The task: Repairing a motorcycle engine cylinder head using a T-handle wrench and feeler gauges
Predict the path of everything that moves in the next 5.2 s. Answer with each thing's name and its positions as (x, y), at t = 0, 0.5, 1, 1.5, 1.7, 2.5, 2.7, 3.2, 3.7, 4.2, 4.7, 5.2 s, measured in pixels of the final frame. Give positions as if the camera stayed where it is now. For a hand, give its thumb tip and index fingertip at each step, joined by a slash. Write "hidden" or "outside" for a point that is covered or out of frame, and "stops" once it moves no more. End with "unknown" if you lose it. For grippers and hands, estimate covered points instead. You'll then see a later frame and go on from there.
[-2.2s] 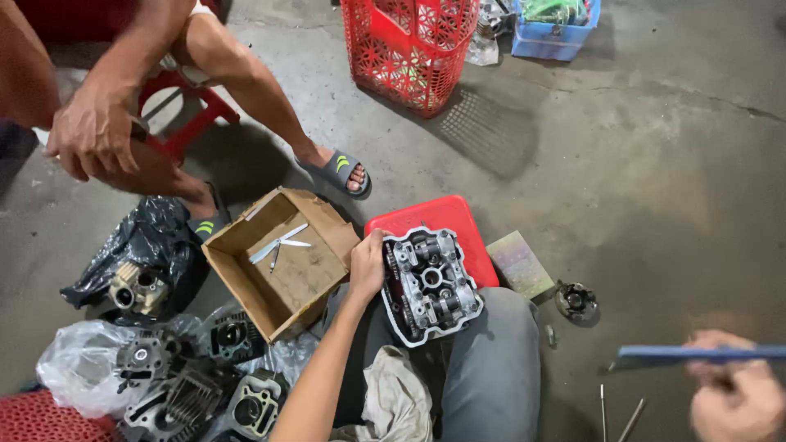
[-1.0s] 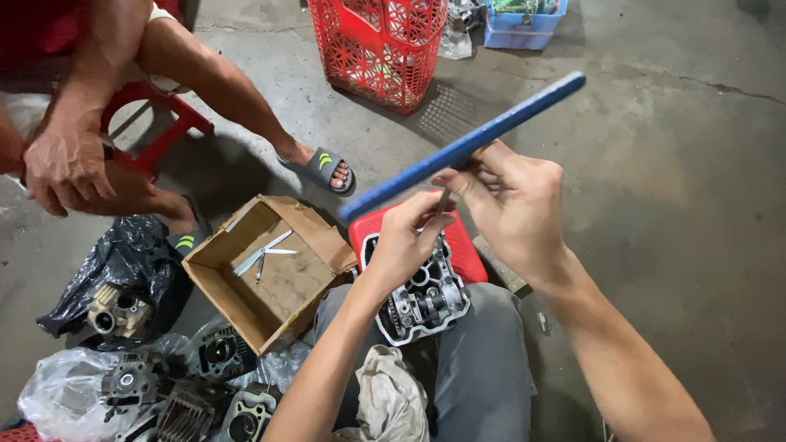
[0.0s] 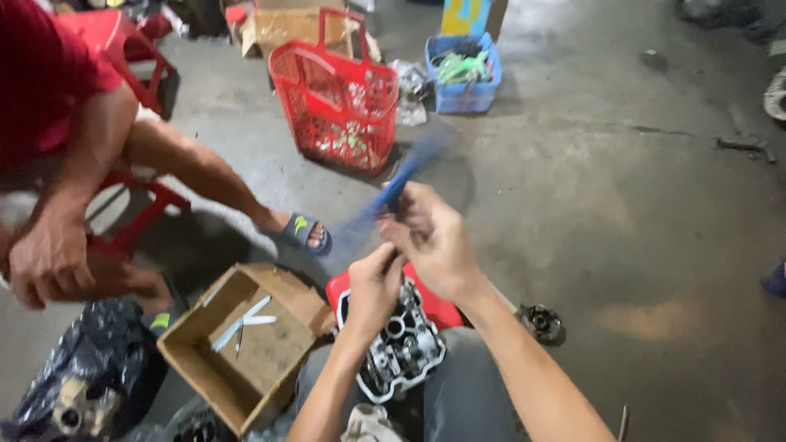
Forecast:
blue T-handle wrench: (392, 196) (397, 220) (401, 213) (416, 216) (410, 202) (418, 213) (414, 208) (426, 210) (420, 200) (376, 249) (374, 261) (355, 263)
left hand: (406, 257)/(409, 260) (405, 273)/(404, 270) (416, 280)/(407, 250) (411, 258)/(419, 257) (422, 253)/(411, 243) (409, 257)/(412, 247) (410, 265)/(410, 246) (412, 266)/(412, 247) (392, 291)/(398, 275) (369, 311)/(373, 294) (378, 321)/(362, 274) (361, 306)/(356, 305)
right hand: (380, 226)/(388, 191) (391, 243)/(387, 234) (393, 232)/(398, 220) (402, 225)/(391, 192) (387, 228)/(402, 212) (393, 230)/(392, 217) (395, 236)/(395, 192) (390, 234)/(412, 221) (386, 241)/(385, 216) (359, 282)/(340, 262) (356, 291)/(354, 272) (335, 303)/(342, 267)

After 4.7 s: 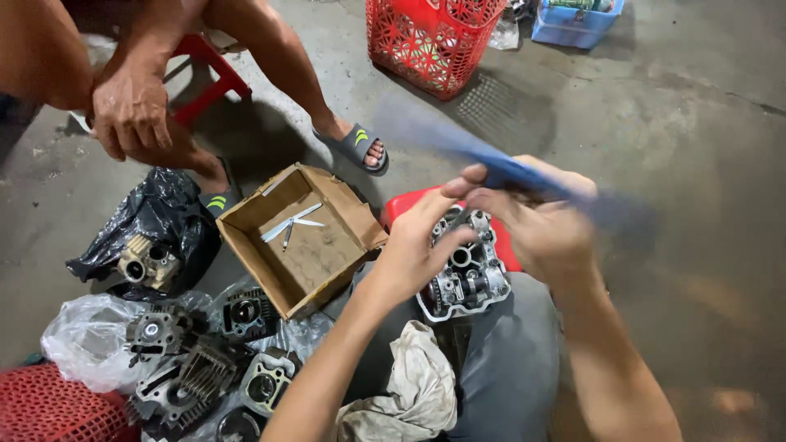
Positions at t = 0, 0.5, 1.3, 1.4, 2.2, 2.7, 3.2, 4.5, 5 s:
blue T-handle wrench: (504, 169) (475, 169) (467, 180) (468, 177) (478, 174) (486, 178) (465, 180) (480, 119) (467, 126)
left hand: (473, 238)/(472, 185) (459, 220)/(455, 217) (452, 226)/(462, 221) (477, 235)/(463, 194) (453, 221)/(456, 209) (480, 232)/(471, 208) (460, 224)/(462, 226) (453, 181)/(462, 169) (461, 188)/(448, 175)
right hand: (472, 199)/(476, 177) (453, 204)/(472, 166) (471, 204)/(461, 182) (450, 195)/(477, 175) (460, 206)/(453, 145) (451, 191)/(464, 178) (438, 202)/(466, 152) (460, 143)/(447, 109) (438, 158)/(466, 100)

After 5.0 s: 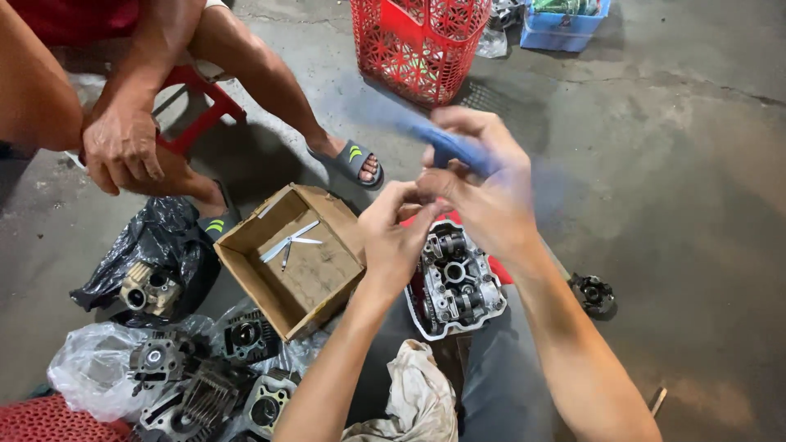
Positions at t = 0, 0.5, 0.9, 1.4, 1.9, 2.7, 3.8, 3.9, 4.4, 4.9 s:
blue T-handle wrench: (447, 144) (461, 140) (452, 144) (438, 152) (455, 154) (434, 170) (536, 169) (528, 161) (548, 171) (534, 175)
left hand: (447, 203)/(433, 191) (435, 207)/(440, 183) (450, 216)/(435, 182) (439, 212)/(439, 191) (440, 218)/(443, 189) (448, 210)/(440, 223) (509, 231)/(526, 207) (522, 230)/(517, 204) (506, 228)/(526, 207) (525, 243)/(507, 207)
right hand: (417, 178)/(442, 119) (441, 169)/(428, 145) (440, 174)/(443, 147) (424, 187)/(433, 114) (436, 185)/(439, 163) (426, 171)/(422, 168) (546, 187)/(537, 164) (531, 194)/(553, 174) (544, 197)/(531, 160) (516, 201)/(547, 178)

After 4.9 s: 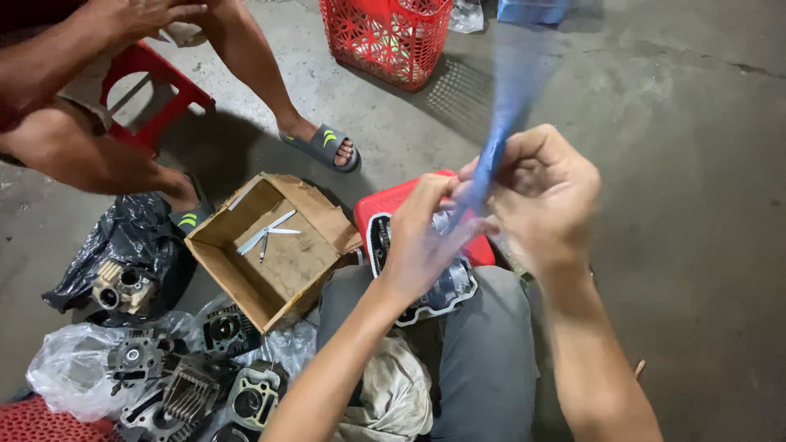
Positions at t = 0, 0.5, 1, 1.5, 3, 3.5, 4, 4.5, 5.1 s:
blue T-handle wrench: (491, 156) (496, 155) (497, 148) (485, 154) (532, 171) (466, 220) (455, 233) (443, 239) (441, 218)
left hand: (487, 227)/(466, 191) (472, 215)/(483, 189) (488, 224)/(471, 182) (476, 205)/(475, 188) (467, 246)/(481, 230) (429, 266)/(433, 261) (444, 283)/(439, 248) (423, 272)/(430, 235) (450, 279)/(421, 223)
right hand: (472, 185)/(502, 159) (493, 189)/(461, 140) (482, 180)/(490, 157) (471, 172)/(457, 129) (500, 203)/(498, 171) (450, 242)/(433, 215) (430, 258)/(431, 236) (400, 264)/(419, 235) (407, 244)/(426, 225)

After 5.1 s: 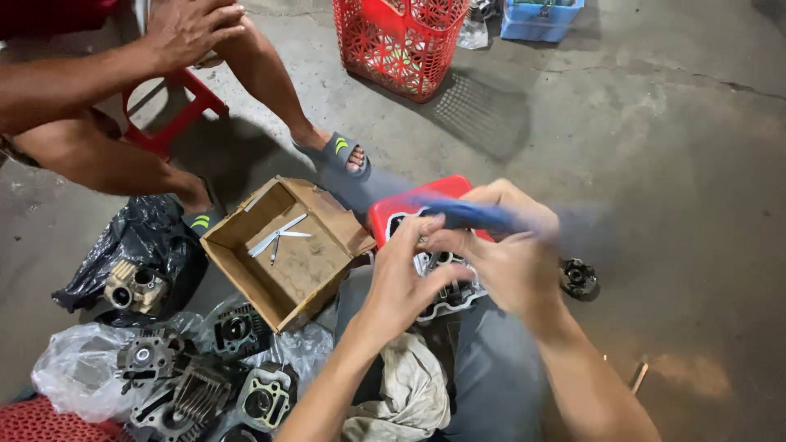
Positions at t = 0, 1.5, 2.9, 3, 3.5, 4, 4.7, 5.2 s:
blue T-handle wrench: (463, 215) (453, 215) (555, 231) (554, 231) (572, 252) (575, 250) (571, 237) (587, 256)
left hand: (468, 275)/(443, 221) (443, 251)/(448, 249) (517, 274)/(529, 257) (517, 273)/(528, 261) (531, 293)/(535, 249) (528, 280)/(534, 263) (525, 279)/(534, 264) (524, 277)/(539, 260)
right hand: (433, 238)/(453, 219) (431, 242)/(422, 201) (557, 247)/(549, 231) (556, 246)/(550, 227) (543, 277)/(557, 247) (537, 275)/(545, 241) (550, 278)/(542, 219) (552, 268)/(556, 244)

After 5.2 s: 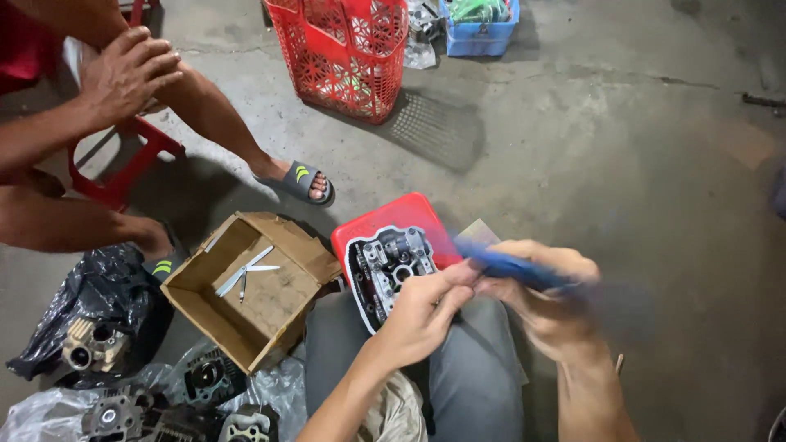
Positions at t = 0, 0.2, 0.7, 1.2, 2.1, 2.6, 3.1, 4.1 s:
blue T-handle wrench: (516, 269) (507, 265) (492, 258) (490, 284) (479, 215) (470, 225) (474, 211) (480, 213)
left hand: (466, 294)/(478, 275) (470, 295)/(472, 272) (460, 294)/(473, 278) (446, 297)/(446, 275) (455, 269)/(456, 268) (442, 268)/(457, 241) (463, 268)/(438, 226) (471, 272)/(449, 225)
right hand: (480, 286)/(481, 262) (467, 299)/(475, 241) (470, 278)/(469, 260) (455, 276)/(473, 262) (475, 224)/(462, 201) (468, 249)/(454, 196) (436, 234)/(455, 206) (443, 234)/(453, 220)

